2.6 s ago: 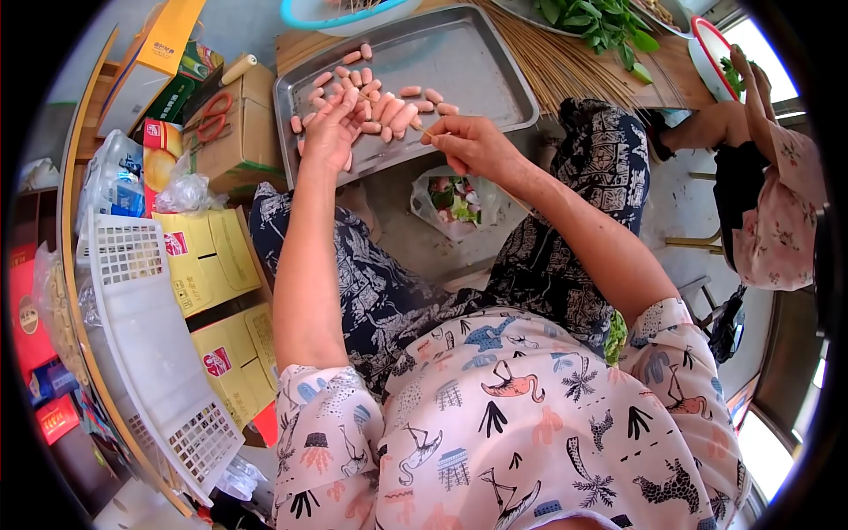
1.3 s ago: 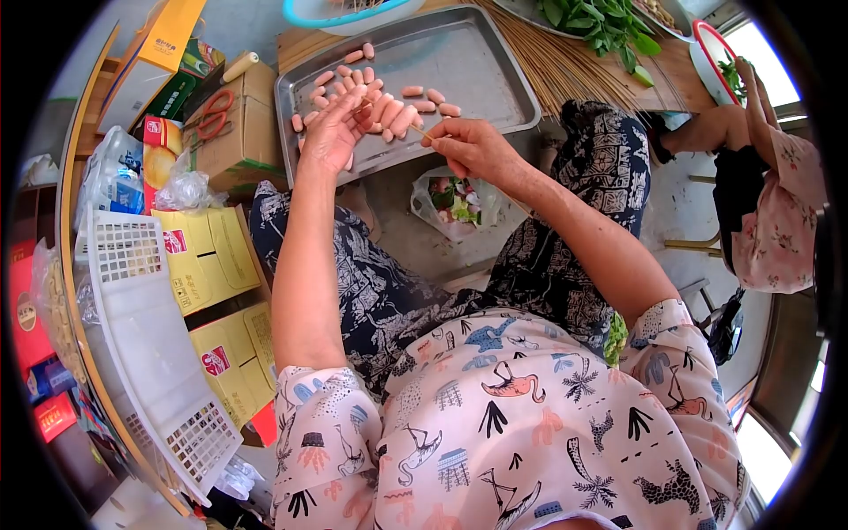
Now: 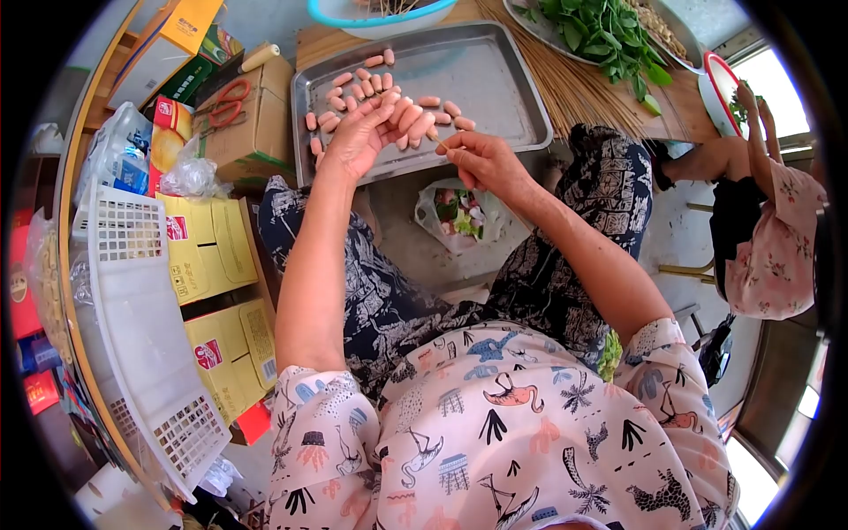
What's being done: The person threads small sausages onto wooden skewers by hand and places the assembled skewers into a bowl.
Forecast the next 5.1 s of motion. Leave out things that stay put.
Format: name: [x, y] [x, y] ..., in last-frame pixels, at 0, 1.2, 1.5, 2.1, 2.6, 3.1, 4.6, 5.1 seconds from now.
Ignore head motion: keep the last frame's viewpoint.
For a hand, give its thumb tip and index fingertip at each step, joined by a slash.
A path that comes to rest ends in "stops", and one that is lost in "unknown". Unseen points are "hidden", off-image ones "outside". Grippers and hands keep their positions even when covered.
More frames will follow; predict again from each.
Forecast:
wooden skewer loaded with sausages: [419, 125] [416, 124] [415, 124] [416, 124] [414, 123] [417, 122] [435, 95] [471, 67]
small pink sausage: [388, 102] [385, 99] [385, 99] [386, 99] [383, 98] [388, 99] [425, 60] [502, 20]
left hand: [390, 99]/[402, 91] [388, 94]/[401, 90] [386, 94]/[397, 90] [394, 104]/[404, 95] [388, 100]/[396, 91] [404, 108]/[412, 94] [426, 123]/[439, 129] [518, 204]/[520, 201]

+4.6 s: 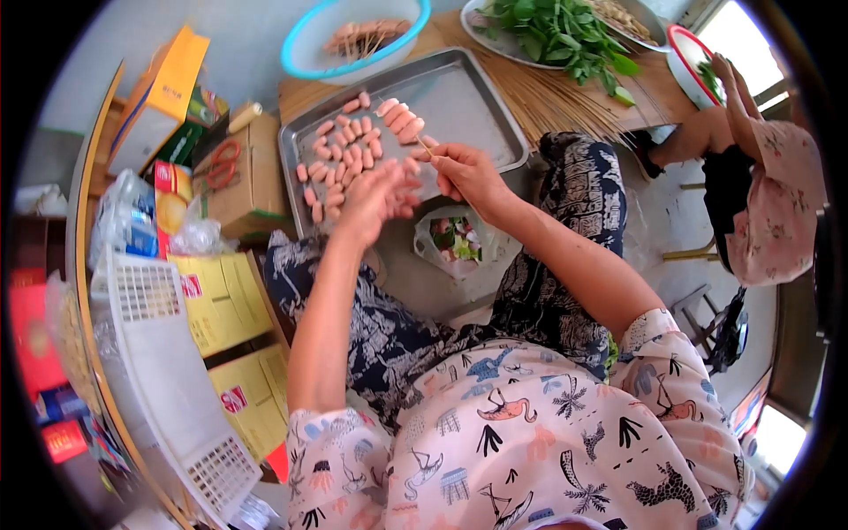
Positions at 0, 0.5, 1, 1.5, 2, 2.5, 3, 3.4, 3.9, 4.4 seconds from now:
wooden skewer loaded with sausages: [411, 131] [439, 99] [410, 84] [348, 41] stops
small pink sausage: [387, 107] [448, 55] [433, 43] [376, 2] hidden hidden hidden hidden hidden hidden
thin wooden skewer: hidden hidden hidden hidden hidden hidden hidden [602, 117] [561, 81] [389, 217]
left hand: [398, 167]/[412, 169] [491, 230]/[495, 226] [447, 192]/[450, 187] [372, 60]/[376, 60] [374, 48]/[378, 55] [313, 155]/[318, 156] [311, 156]/[317, 155] [322, 153]/[329, 153] [322, 150]/[330, 147] [314, 151]/[326, 149]
right hand: [434, 158]/[425, 164] [462, 121]/[451, 126] [474, 123]/[462, 118] [483, 134]/[464, 129] [494, 131]/[478, 131] [630, 124]/[623, 125] [606, 137]/[606, 136] [609, 132]/[606, 131] [584, 100]/[578, 103] [430, 254]/[428, 254]

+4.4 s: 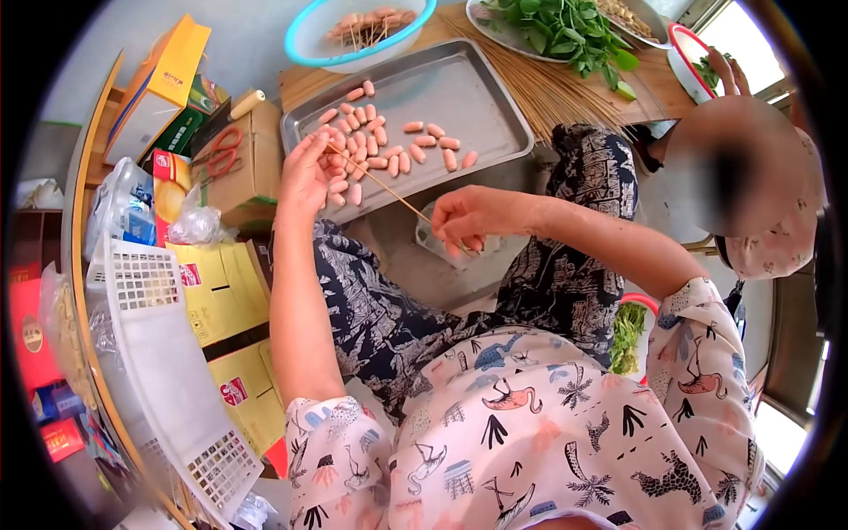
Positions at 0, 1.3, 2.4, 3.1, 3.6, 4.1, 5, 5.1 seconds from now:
thin wooden skewer: [401, 200] [488, 113] [480, 90] [475, 108] [466, 123] [430, 149] [427, 156] [426, 156]
small pink sausage: hidden hidden hidden [380, 147] [370, 134] [343, 123] [350, 120] [350, 120]
left hand: [324, 133]/[335, 132] [463, 154]/[456, 147] [375, 100]/[369, 86] [377, 156]/[382, 141] [370, 129]/[369, 129] [334, 124]/[342, 115] [339, 121]/[348, 111] [339, 121]/[348, 110]
right hand: [445, 236]/[442, 237] [479, 95]/[466, 103] [485, 88]/[475, 98] [474, 103]/[461, 113] [467, 121]/[457, 129] [438, 153]/[433, 163] [435, 159]/[427, 168] [435, 159]/[428, 169]

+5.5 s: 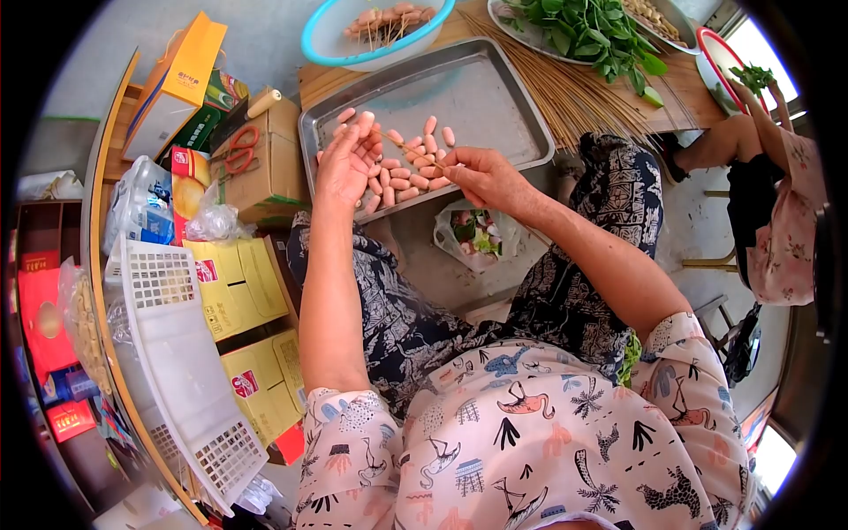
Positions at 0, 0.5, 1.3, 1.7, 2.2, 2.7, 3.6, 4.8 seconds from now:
thin wooden skewer: [439, 166] [439, 166] [446, 155] [456, 140] [454, 148] [449, 158] [443, 167] [441, 165]
small pink sausage: [366, 123] [374, 125] [418, 132] [432, 122] [433, 130] [427, 140] [417, 150] [416, 148]
left hand: [355, 127]/[356, 115] [363, 129]/[366, 115] [408, 134]/[418, 131] [403, 173]/[406, 173] [402, 177]/[396, 171] [376, 129]/[374, 126] [353, 127]/[360, 115] [371, 131]/[371, 115]
right hand: [449, 170]/[441, 179] [448, 171]/[440, 179] [446, 157]/[442, 165] [457, 144]/[450, 150] [459, 152]/[460, 165] [458, 162]/[455, 171] [445, 174]/[440, 179] [445, 171]/[439, 178]

